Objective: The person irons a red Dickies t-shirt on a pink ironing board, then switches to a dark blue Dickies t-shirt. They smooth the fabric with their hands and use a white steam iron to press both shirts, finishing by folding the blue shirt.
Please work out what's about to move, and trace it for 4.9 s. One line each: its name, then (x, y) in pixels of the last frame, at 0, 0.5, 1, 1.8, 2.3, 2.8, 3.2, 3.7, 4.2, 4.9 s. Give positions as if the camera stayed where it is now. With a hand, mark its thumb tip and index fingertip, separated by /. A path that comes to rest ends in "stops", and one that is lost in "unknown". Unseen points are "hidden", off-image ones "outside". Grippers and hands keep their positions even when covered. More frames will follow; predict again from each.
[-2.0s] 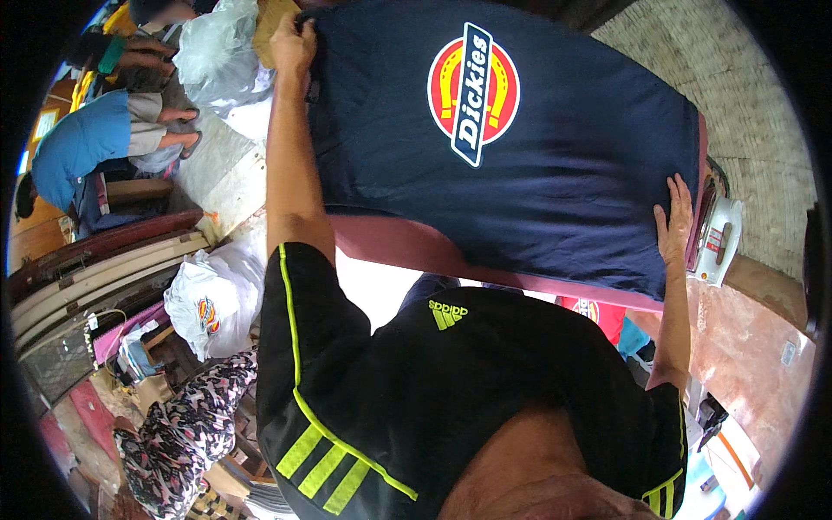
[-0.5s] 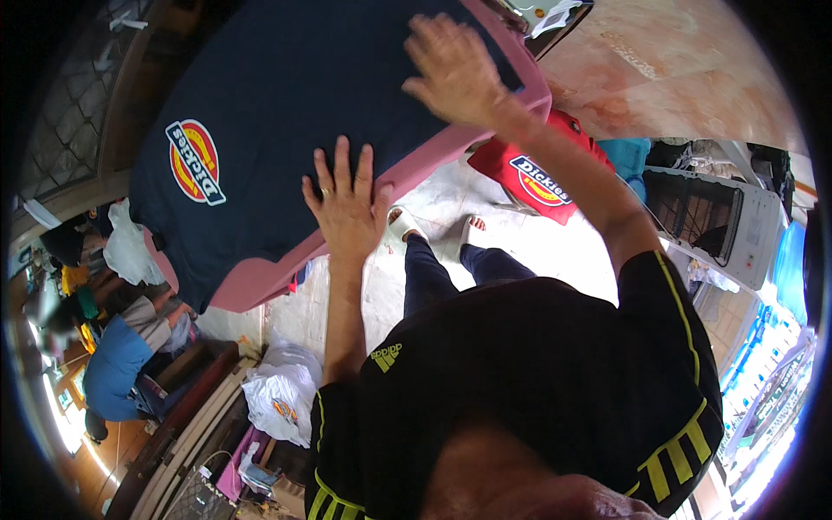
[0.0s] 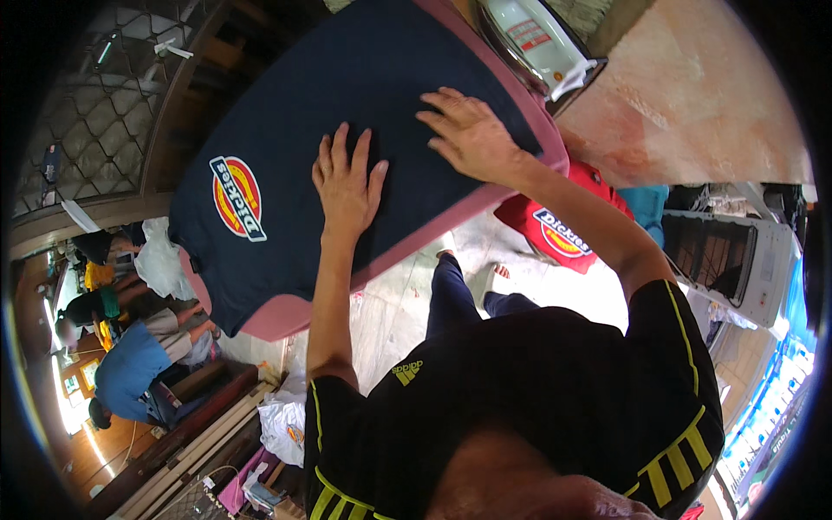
navy sleeveless Dickies shirt: (331, 162) (347, 149) (348, 159) (316, 191) (288, 203) (307, 192) (294, 177) (330, 162) (349, 123) (367, 106)
left hand: (381, 163)/(369, 133) (318, 47)/(305, 44) (337, 54)/(312, 41) (306, 258)/(274, 261) (311, 293)/(303, 292) (225, 302)/(228, 308) (289, 232)/(254, 218) (360, 114)/(337, 80) outside outside
right hand: (432, 150)/(424, 122) (375, 6)/outside (368, 26)/outside (347, 200)/(321, 174) (343, 281)/(338, 276) (320, 292)/(294, 275) (333, 168)/(318, 132) (381, 69)/(387, 30) (520, 165)/(520, 127) (525, 166)/(535, 150)

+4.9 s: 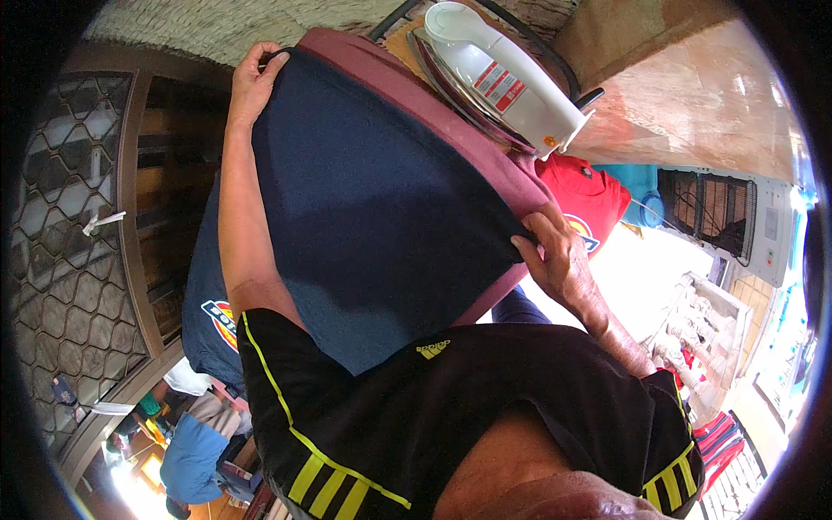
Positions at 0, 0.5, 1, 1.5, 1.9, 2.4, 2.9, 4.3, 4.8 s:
navy sleeveless Dickies shirt: (331, 227) (330, 222) (330, 257) (326, 228) (328, 213) (339, 257) (349, 257) (327, 250) (351, 241)
left hand: (285, 53)/(283, 52) (294, 36)/(287, 28) (365, 255)/(311, 247) (285, 401)/(275, 409) (290, 408)/(294, 413) (289, 414)/(279, 418) (319, 401)/(300, 403) (276, 346)/(247, 350) (238, 293)/(210, 292)
right hand: (520, 241)/(527, 222) (532, 222)/(540, 201) (411, 225)/(374, 206) (305, 364)/(289, 363) (277, 406)/(268, 408) (291, 404)/(282, 407) (322, 356)/(297, 360) (330, 327)/(292, 315) (269, 184)/(253, 141)

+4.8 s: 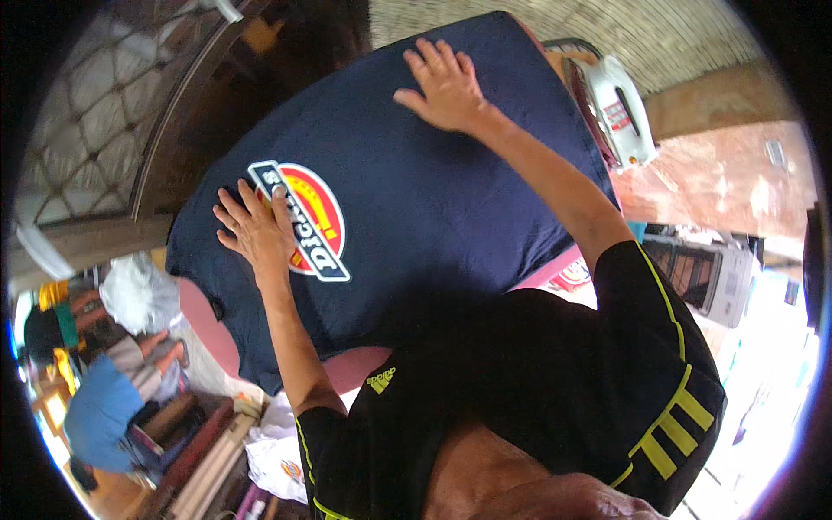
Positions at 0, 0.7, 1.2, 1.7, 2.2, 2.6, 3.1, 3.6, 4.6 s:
navy sleeveless Dickies shirt: (397, 201) (400, 206) (380, 204) stops
white steam iron: (615, 113) (615, 113) (615, 113) (611, 112) (506, 219) (363, 132) (404, 176) (457, 228) (423, 286)
left hand: (283, 192)/(244, 180) (535, 210)/(513, 157) (560, 262)/(564, 223) (522, 248)/(506, 218) (441, 267)/(388, 252) (450, 274)/(404, 253) (450, 279)/(406, 259) (429, 274)/(390, 260) (400, 336)/(395, 331)
right hand: (400, 94)/(410, 52) (489, 125)/(497, 90) (587, 190)/(585, 163) (616, 83)/(614, 92) (503, 194)/(507, 177) (316, 101)/(339, 84) (379, 145)/(395, 125) (431, 207)/(438, 181) (384, 265)/(402, 253)

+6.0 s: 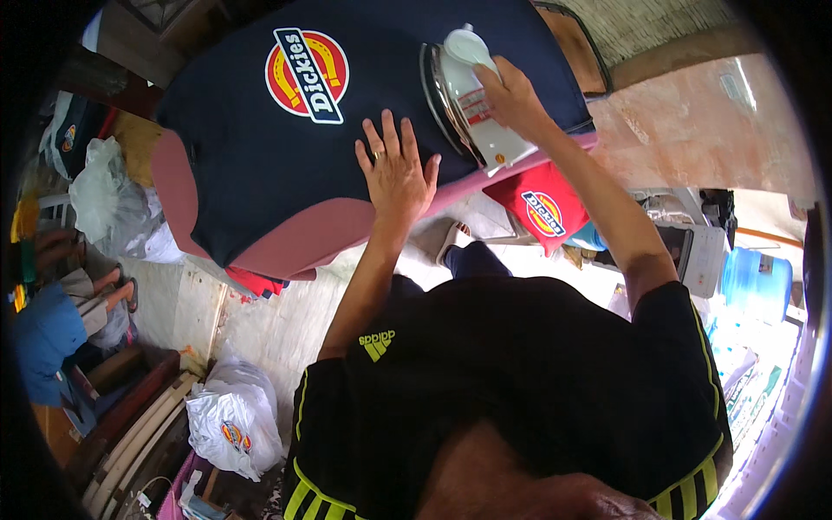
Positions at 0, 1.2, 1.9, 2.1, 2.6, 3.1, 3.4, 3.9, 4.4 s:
white steam iron: (474, 104) (501, 64) (520, 41) (525, 31) (521, 12) (554, 59) (555, 104) (534, 116) (564, 107)
left hand: (436, 156)/(405, 120) (532, 186)/(531, 150) (564, 159)/(562, 126) (567, 174)/(568, 137) (560, 161)/(565, 132) (506, 128)/(484, 100) (432, 148)/(387, 134) (418, 157)/(377, 144) (417, 153)/(378, 140)
right hand: (477, 71)/(481, 82) (504, 52)/(501, 44) (526, 33)/(527, 30) (531, 18)/(535, 20) outside (548, 31)/(551, 29) (558, 97)/(549, 84) (533, 106)/(523, 93) (577, 98)/(566, 88)

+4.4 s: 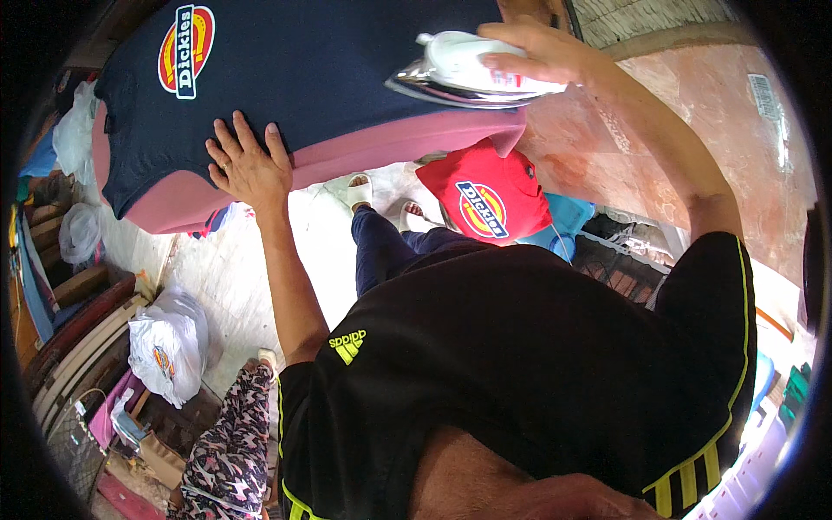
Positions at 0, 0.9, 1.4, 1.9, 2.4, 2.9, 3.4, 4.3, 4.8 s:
navy sleeveless Dickies shirt: (273, 65) (273, 65) (273, 65) (258, 68) (192, 86) (130, 157) (177, 133) (202, 92) (214, 77)
white steam iron: (471, 74) (277, 168) (266, 165) (217, 172) (146, 187) (121, 212) (137, 197) (156, 184) (130, 202)
left hand: (273, 126)/(237, 112) (225, 181)/(220, 176) (149, 188)/(134, 191) (129, 181)/(130, 193) (125, 190)/(128, 190) (121, 231)/(124, 221) (118, 195)/(116, 203) (119, 193)/(120, 189) (117, 191)/(126, 188)
right hand: (488, 62)/(485, 50) (243, 162)/(271, 147) (246, 147)/(267, 134) (207, 155)/(231, 142) (132, 186)/(152, 170) (102, 217)/(116, 197) (113, 200)/(132, 181) (138, 182)/(153, 167) (124, 199)/(125, 195)

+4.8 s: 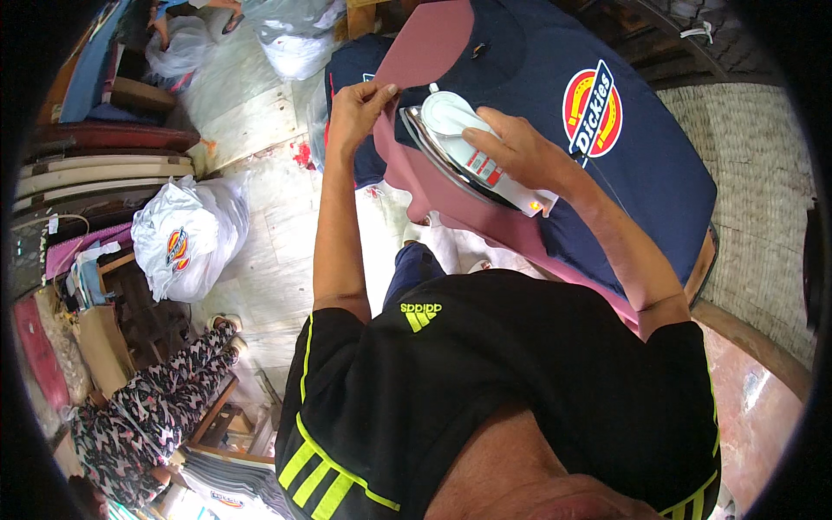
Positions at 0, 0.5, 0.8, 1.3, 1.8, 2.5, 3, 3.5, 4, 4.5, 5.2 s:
white steam iron: (471, 153) (492, 168) (480, 142) (525, 170) (606, 258) (589, 233) (603, 270) (644, 199) (694, 230) (657, 276) (694, 232)
left hand: (390, 85)/(391, 93) (410, 90)/(396, 92) (406, 86)/(397, 91) (445, 93)/(441, 80) (530, 186)/(537, 146) (537, 255)/(548, 249) (552, 231)/(555, 222) (578, 208)/(581, 172) (618, 256)/(635, 221) (610, 232)/(627, 197) (616, 273)/(637, 237)
right hand: (473, 145)/(463, 135) (502, 157)/(506, 156) (487, 128)/(496, 125) (526, 160)/(531, 161) (622, 264)/(620, 262) (601, 229)/(598, 211) (611, 263)/(609, 250) (665, 177)/(654, 181) (706, 217)/(715, 220) (660, 283)/(665, 281) (717, 207)/(715, 209)

